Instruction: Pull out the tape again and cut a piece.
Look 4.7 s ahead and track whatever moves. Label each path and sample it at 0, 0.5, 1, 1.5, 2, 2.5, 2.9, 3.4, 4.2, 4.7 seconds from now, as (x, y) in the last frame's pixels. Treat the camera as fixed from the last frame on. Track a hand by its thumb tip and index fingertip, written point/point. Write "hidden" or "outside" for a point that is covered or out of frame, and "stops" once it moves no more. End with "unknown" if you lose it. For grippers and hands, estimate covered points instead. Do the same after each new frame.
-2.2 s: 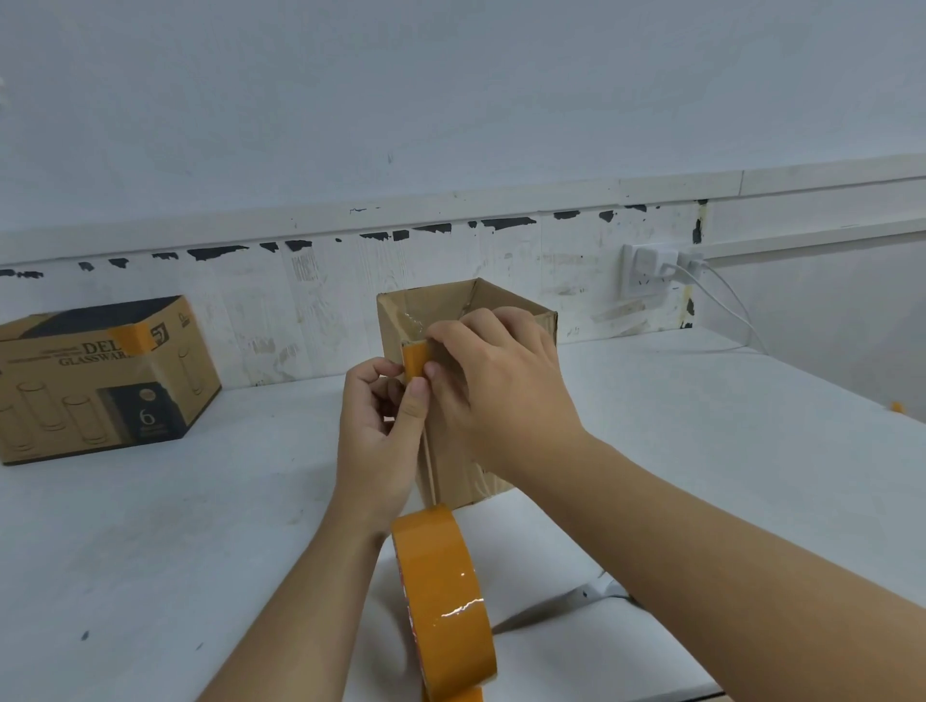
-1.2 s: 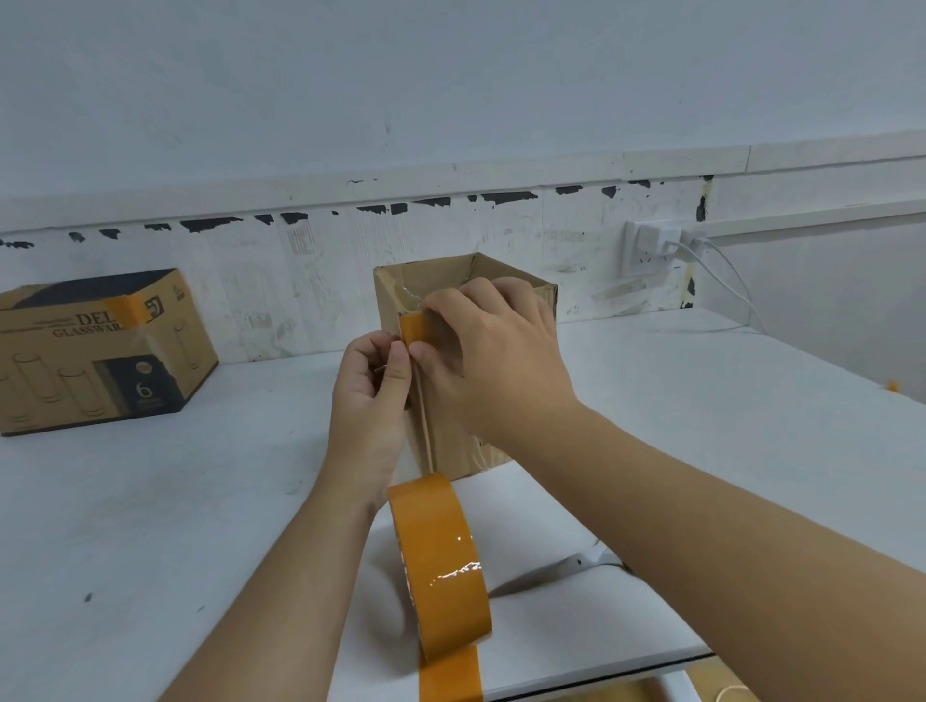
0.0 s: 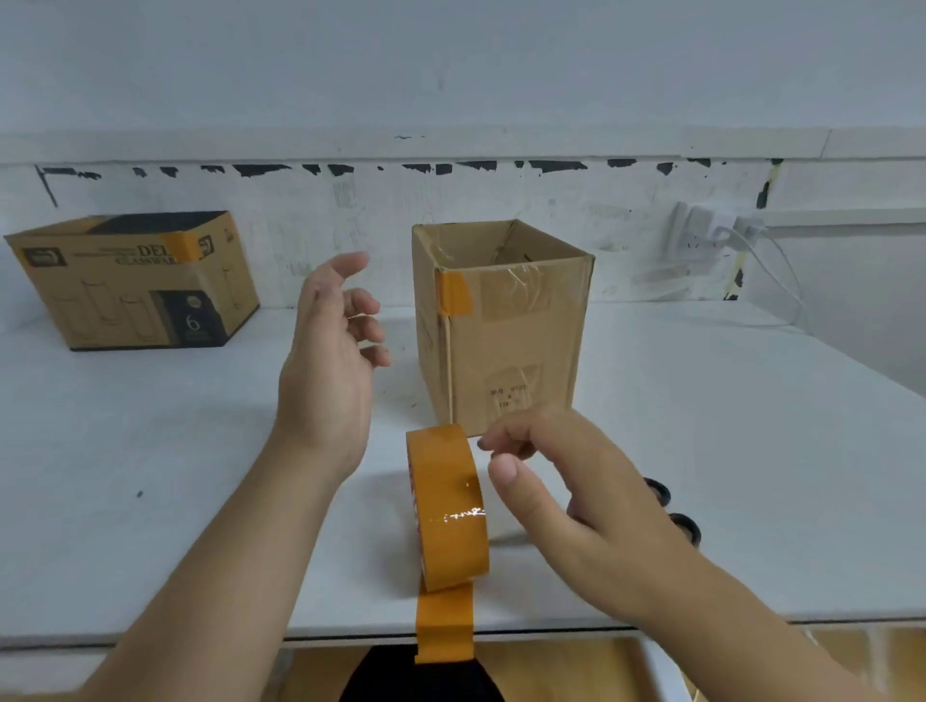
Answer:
orange tape roll: (447, 505) (445, 501) (435, 503) (434, 501) (430, 504) (424, 502) (433, 492) (432, 493) (439, 496) (439, 504)
left hand: (342, 269)/(374, 254) outside (453, 642)/(458, 642) (453, 656)/(452, 679) (442, 694)/outside outside outside unknown
right hand: (493, 458)/(477, 458) (433, 598)/(465, 582) (442, 571)/(488, 571) (444, 572)/(482, 561) (444, 578)/(489, 565) (437, 572)/(483, 562) (432, 566)/(497, 569) (434, 561)/(491, 558) (451, 570)/(503, 558) (596, 506)/(575, 481)

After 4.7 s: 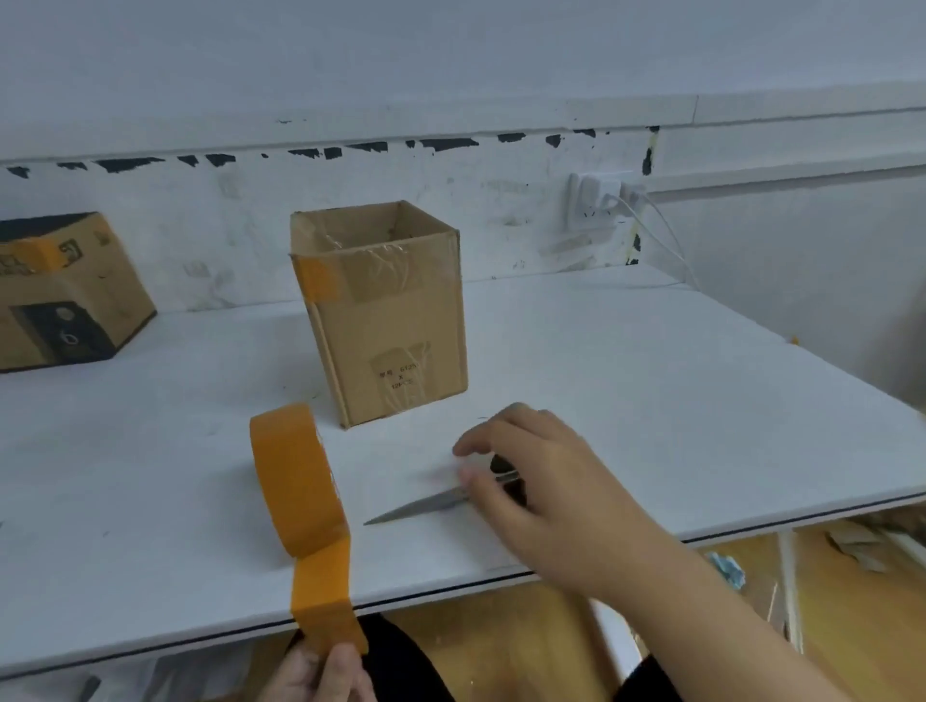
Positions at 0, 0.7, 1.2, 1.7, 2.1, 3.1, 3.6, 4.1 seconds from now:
black-handled scissors: (456, 496) (547, 493) (509, 541) (464, 599) (420, 655) hidden hidden (494, 500)
left hand: (331, 647)/(340, 652) (337, 678)/(353, 671) unknown
right hand: (459, 468)/(447, 448) (592, 496)/(569, 493) unknown

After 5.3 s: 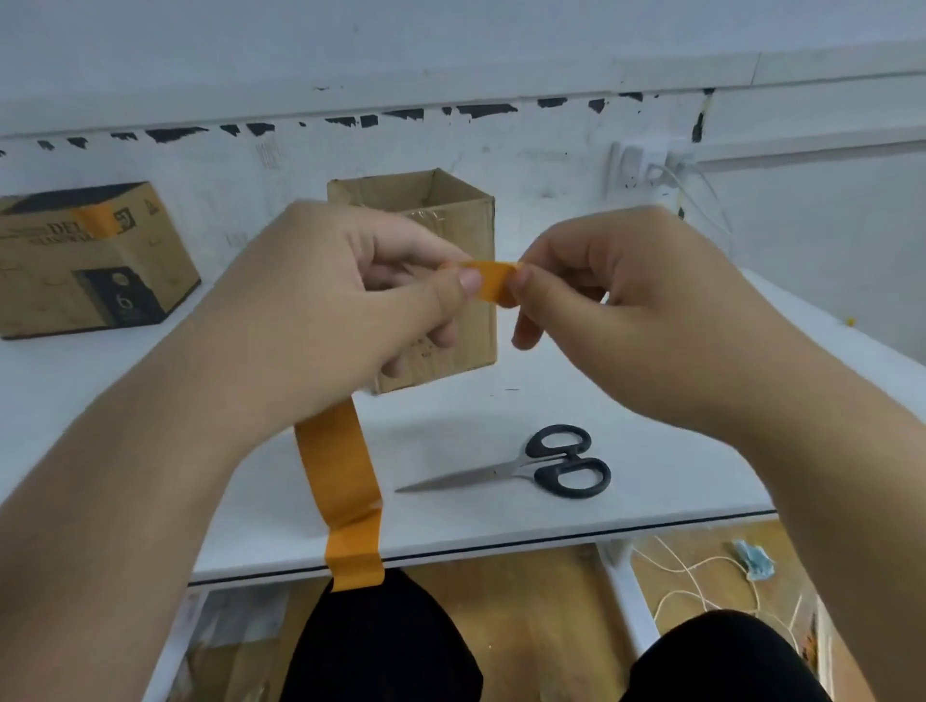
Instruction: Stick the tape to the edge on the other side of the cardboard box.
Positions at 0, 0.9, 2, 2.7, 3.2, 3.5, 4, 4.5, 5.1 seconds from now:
open brown cardboard box: (428, 268) (433, 294) (420, 303) (420, 300) (422, 301) (422, 304) (422, 299) stops
short piece of orange tape: (492, 282) (465, 186) (445, 179) (444, 185) (442, 190) (436, 198) (434, 203) (446, 200) (436, 231)
left hand: (488, 268)/(495, 273) (433, 241)/(440, 238) (426, 232)/(425, 227) (434, 234)/(434, 218) (434, 254)/(436, 217) (439, 265)/(442, 219) (429, 231)/(434, 217) (431, 228)/(433, 219) (432, 241)/(440, 237)
right hand: (509, 273)/(513, 329) (468, 198)/(467, 198) (438, 231)/(442, 207) (438, 236)/(442, 207) (446, 242)/(440, 202) (446, 261)/(436, 207) (441, 249)/(436, 213) (442, 234)/(435, 210) (438, 232)/(432, 251)

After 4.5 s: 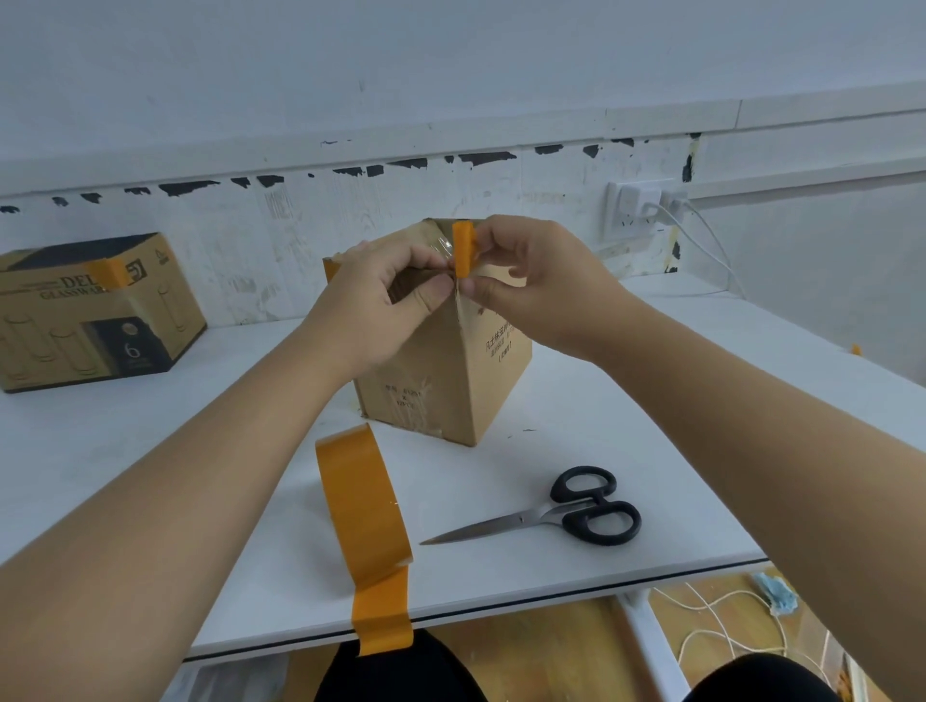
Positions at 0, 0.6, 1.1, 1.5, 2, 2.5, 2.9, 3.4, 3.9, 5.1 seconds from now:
short piece of orange tape: (463, 249) (456, 280) (454, 299) (452, 312) (458, 300) (455, 301) (455, 301) (461, 295) (459, 299) (453, 299)
left hand: (449, 276)/(451, 267) (453, 289)/(461, 286) (459, 286)/(466, 295) (449, 299)/(461, 252) (445, 286)/(461, 260) (446, 286)/(460, 263) (445, 285)/(457, 268) (446, 285)/(456, 272) (448, 284)/(454, 270) (439, 281)/(454, 271)
right hand: (461, 282)/(453, 259) (459, 281)/(452, 299) (469, 292)/(459, 315) (469, 302)/(477, 336) (475, 292)/(474, 321) (470, 293)/(467, 320) (467, 292)/(479, 325) (469, 298)/(486, 318) (464, 291)/(500, 318) (463, 281)/(460, 254)

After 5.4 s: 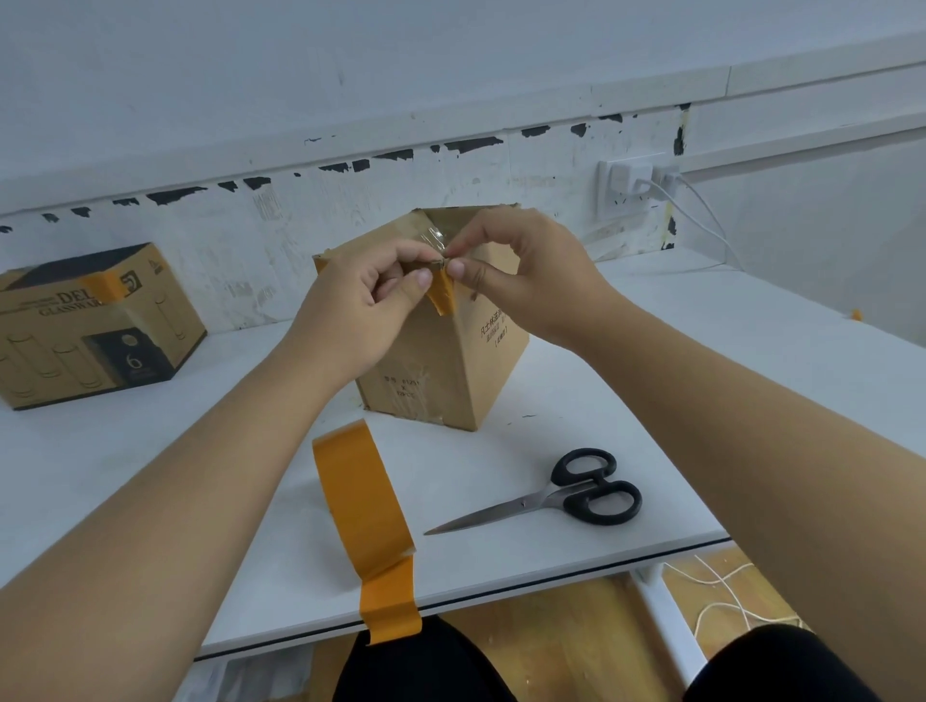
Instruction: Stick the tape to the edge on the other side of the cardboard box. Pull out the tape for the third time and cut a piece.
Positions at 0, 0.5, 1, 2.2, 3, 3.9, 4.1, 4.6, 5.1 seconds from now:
left hand: (428, 269)/(448, 261) (437, 269)/(440, 257) (445, 299)/(437, 254) (432, 268)/(438, 257) (448, 300)/(438, 258) (399, 694)/(377, 593) (394, 700)/(359, 630) (394, 613)/(373, 622) (404, 612)/(373, 624)
right hand: (447, 258)/(447, 256) (448, 260)/(447, 260) (453, 298)/(447, 252) (452, 262)/(443, 255) (467, 302)/(443, 250) (370, 534)/(374, 485) (355, 565)/(398, 558) (365, 571)/(383, 557) (379, 566)/(384, 559)

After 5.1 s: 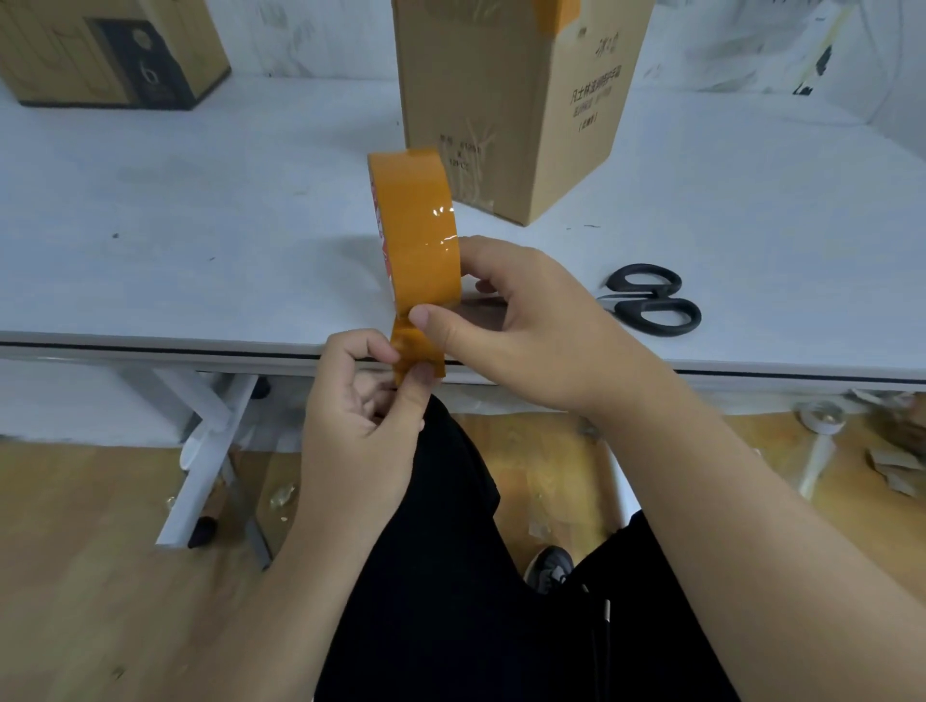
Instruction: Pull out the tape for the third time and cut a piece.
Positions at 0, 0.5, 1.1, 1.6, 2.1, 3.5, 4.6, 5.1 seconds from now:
orange tape roll: (415, 232) (412, 231) (394, 229) (403, 223) (411, 222) (406, 233) stops
black-handled scissors: (612, 300) (612, 300) (612, 300) (612, 300) (612, 300) (600, 302) (651, 331) (588, 419)
left hand: (432, 360)/(404, 355) (411, 381)/(393, 380) (400, 434)/(367, 453) (402, 442)/(380, 423) (404, 399)/(421, 403) (406, 389)/(425, 405) (424, 404)/(421, 406) (417, 411)/(420, 392)
right hand: (418, 305)/(422, 306) (417, 304)/(429, 307) (407, 301)/(441, 315) (404, 288)/(426, 300) (408, 289)/(423, 301) (661, 285)/(629, 266) (715, 355)/(679, 347) (639, 451)/(627, 420)

